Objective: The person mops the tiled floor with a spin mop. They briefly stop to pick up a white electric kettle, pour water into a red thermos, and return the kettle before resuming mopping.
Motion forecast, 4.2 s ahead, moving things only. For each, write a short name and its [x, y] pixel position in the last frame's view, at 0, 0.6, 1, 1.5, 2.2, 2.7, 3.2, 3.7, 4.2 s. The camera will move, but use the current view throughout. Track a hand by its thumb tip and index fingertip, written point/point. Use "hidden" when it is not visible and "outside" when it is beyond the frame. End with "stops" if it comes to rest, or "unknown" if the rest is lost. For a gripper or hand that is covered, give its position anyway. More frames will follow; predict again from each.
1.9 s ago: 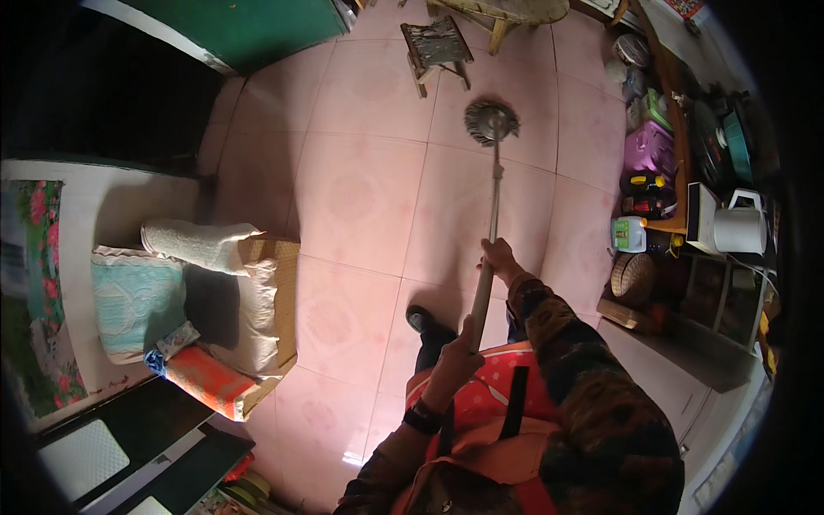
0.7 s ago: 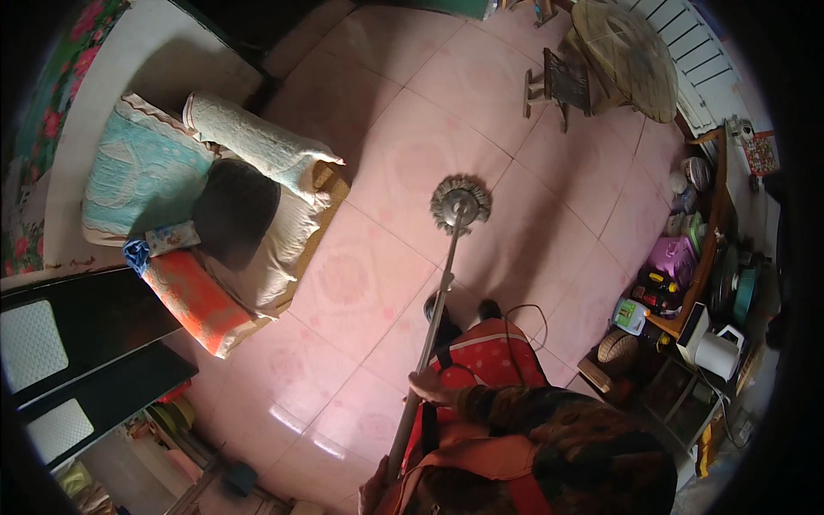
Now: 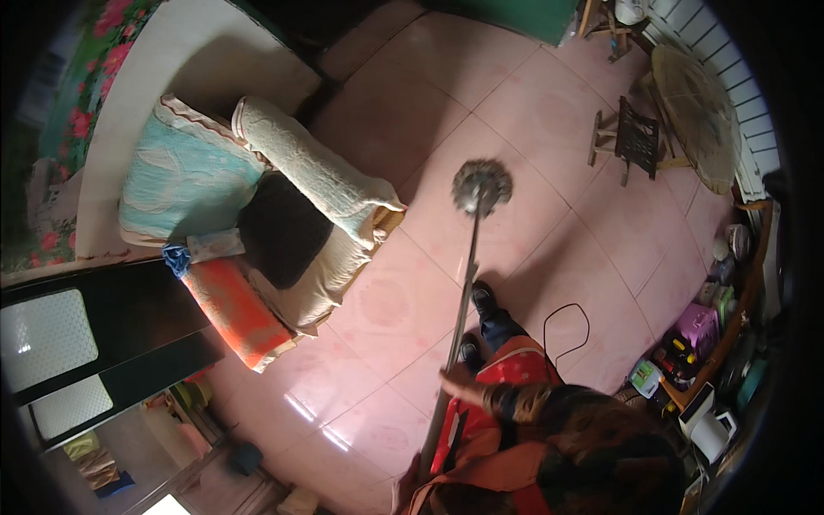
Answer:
spin mop: [466, 291] [478, 248] [532, 294] [447, 292] [565, 296] [595, 264] [518, 332] [430, 338] [368, 415]
left hand: [434, 465]/[417, 444] [471, 419]/[456, 386] [463, 404]/[458, 373] [399, 474]/[394, 453] [478, 392]/[487, 358] [527, 385]/[536, 343] [410, 461]/[408, 428] [437, 491]/[418, 470] outside
right hand: [437, 376]/[449, 371] [468, 299]/[472, 306] [506, 300]/[505, 306] [414, 362]/[421, 368] [531, 306]/[534, 309] [563, 282]/[562, 289] [473, 358]/[475, 354] [434, 359]/[444, 362] [407, 437]/[408, 434]

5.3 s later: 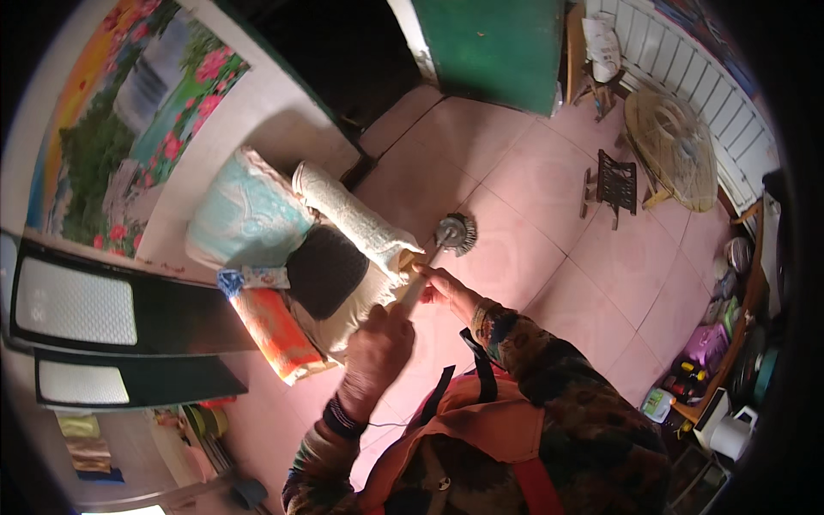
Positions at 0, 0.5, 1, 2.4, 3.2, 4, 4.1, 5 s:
spin mop: [422, 276] [349, 206] [350, 214] hidden hidden hidden hidden hidden
left hand: [404, 321]/[403, 316] [274, 186]/[253, 176] [307, 213]/[298, 211] [649, 434]/[662, 422] unknown
right hand: [416, 265]/[416, 277] [518, 312]/[517, 314] [484, 285]/[483, 284] [628, 478]/[628, 472] unknown

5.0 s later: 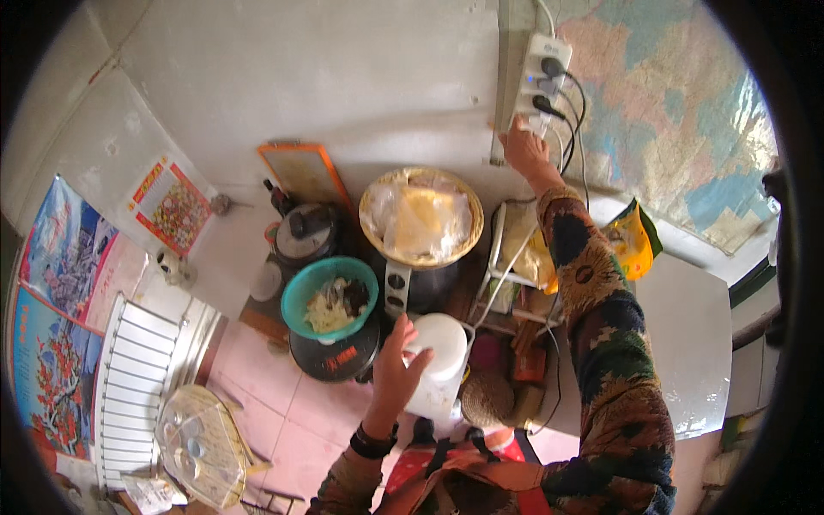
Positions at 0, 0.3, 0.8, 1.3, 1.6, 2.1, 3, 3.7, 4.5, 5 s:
white electric kettle: [436, 346] [436, 346] [435, 345] [439, 345] [444, 348] [516, 414] hidden hidden hidden hidden
left hand: [429, 353]/[402, 317] [401, 360]/[378, 329] [404, 365]/[396, 352] [409, 368]/[402, 361] [414, 374]/[410, 363] [481, 426]/[490, 402] unknown
right hand: [500, 136]/[516, 118] [485, 228]/[488, 211] [514, 375]/[519, 362] [483, 405]/[490, 394] [489, 414]/[496, 403] [586, 508]/[600, 506] unknown

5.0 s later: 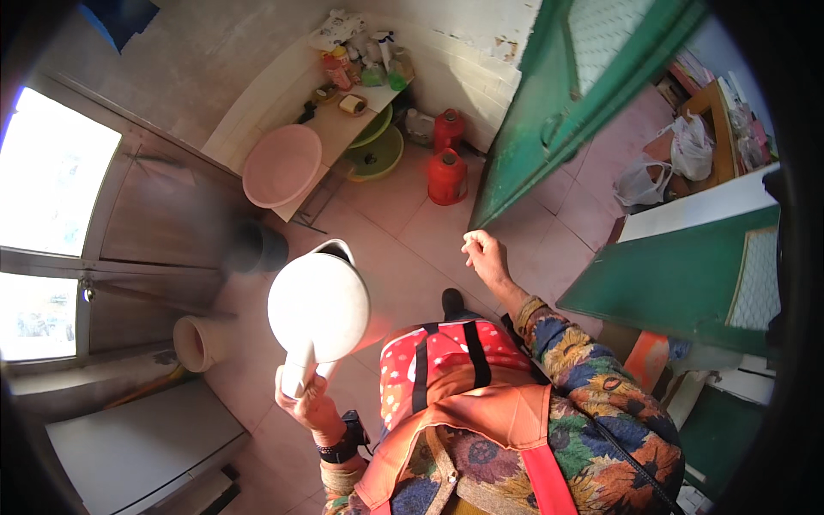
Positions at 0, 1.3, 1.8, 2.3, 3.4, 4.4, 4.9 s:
white electric kettle: [319, 306] [356, 202] [364, 196] [376, 184] [409, 164] stops
dark thermos stopper: [448, 158] [446, 159] [427, 148] [427, 149] [446, 179] stops
left hand: [315, 373]/[306, 366] [354, 217]/[341, 233] [363, 211]/[350, 225] [375, 199]/[361, 214] [405, 180]/[396, 184] [404, 175]/[393, 180] [404, 172]/[392, 176]
right hand: [468, 240]/[464, 239] [444, 170]/[453, 153] [428, 159]/[433, 142] [430, 157]/[433, 145] [444, 198]/[451, 192] [440, 192]/[447, 187] [438, 192]/[445, 186]

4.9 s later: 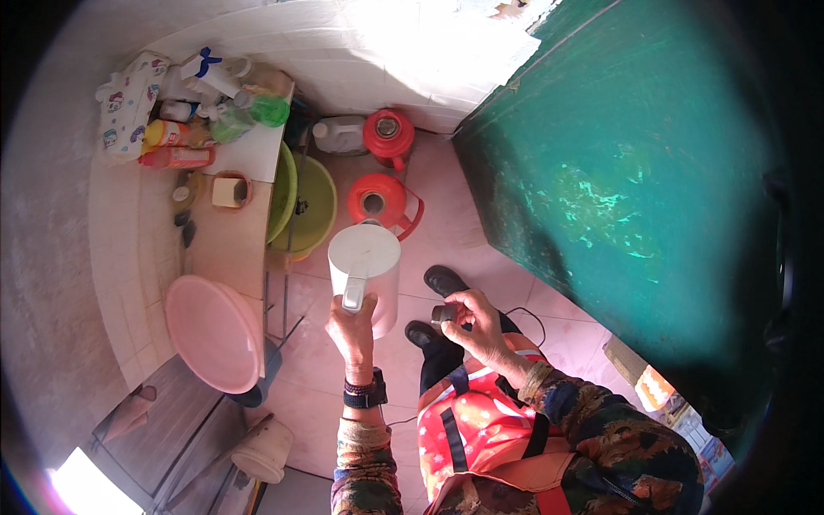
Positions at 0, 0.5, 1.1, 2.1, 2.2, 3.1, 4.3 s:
white electric kettle: [364, 267] [363, 265] [365, 266] [364, 264] [365, 263] [361, 263] [347, 280]
dark thermos stopper: [444, 313] [443, 313] [444, 316] [445, 314] [446, 313] [445, 311] [467, 300]
left hand: [372, 295]/[357, 302] [371, 293]/[356, 301] [373, 289]/[355, 297] [371, 283]/[350, 288] [372, 282]/[350, 287] [370, 276]/[345, 280] [378, 264]/[354, 271]
right hand: [444, 325]/[449, 300] [442, 324]/[448, 301] [445, 326]/[449, 305] [444, 326]/[449, 303] [444, 325]/[449, 302] [447, 324]/[451, 303] [466, 314]/[469, 290]

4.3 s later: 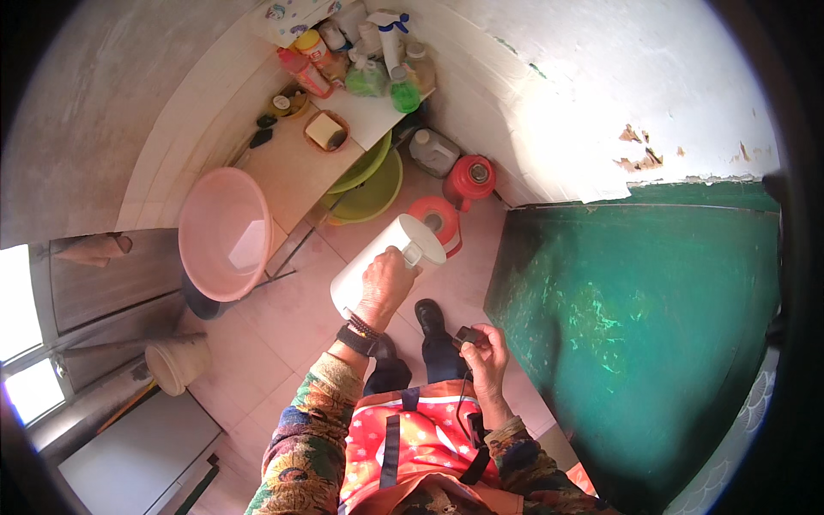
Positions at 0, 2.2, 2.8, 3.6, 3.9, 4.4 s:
white electric kettle: [386, 267] [406, 254] stops
dark thermos stopper: [469, 336] [456, 339] stops
left hand: [419, 270]/[395, 263] [411, 262]/[387, 254] [413, 261]/[389, 252] [413, 258]/[389, 247] stops

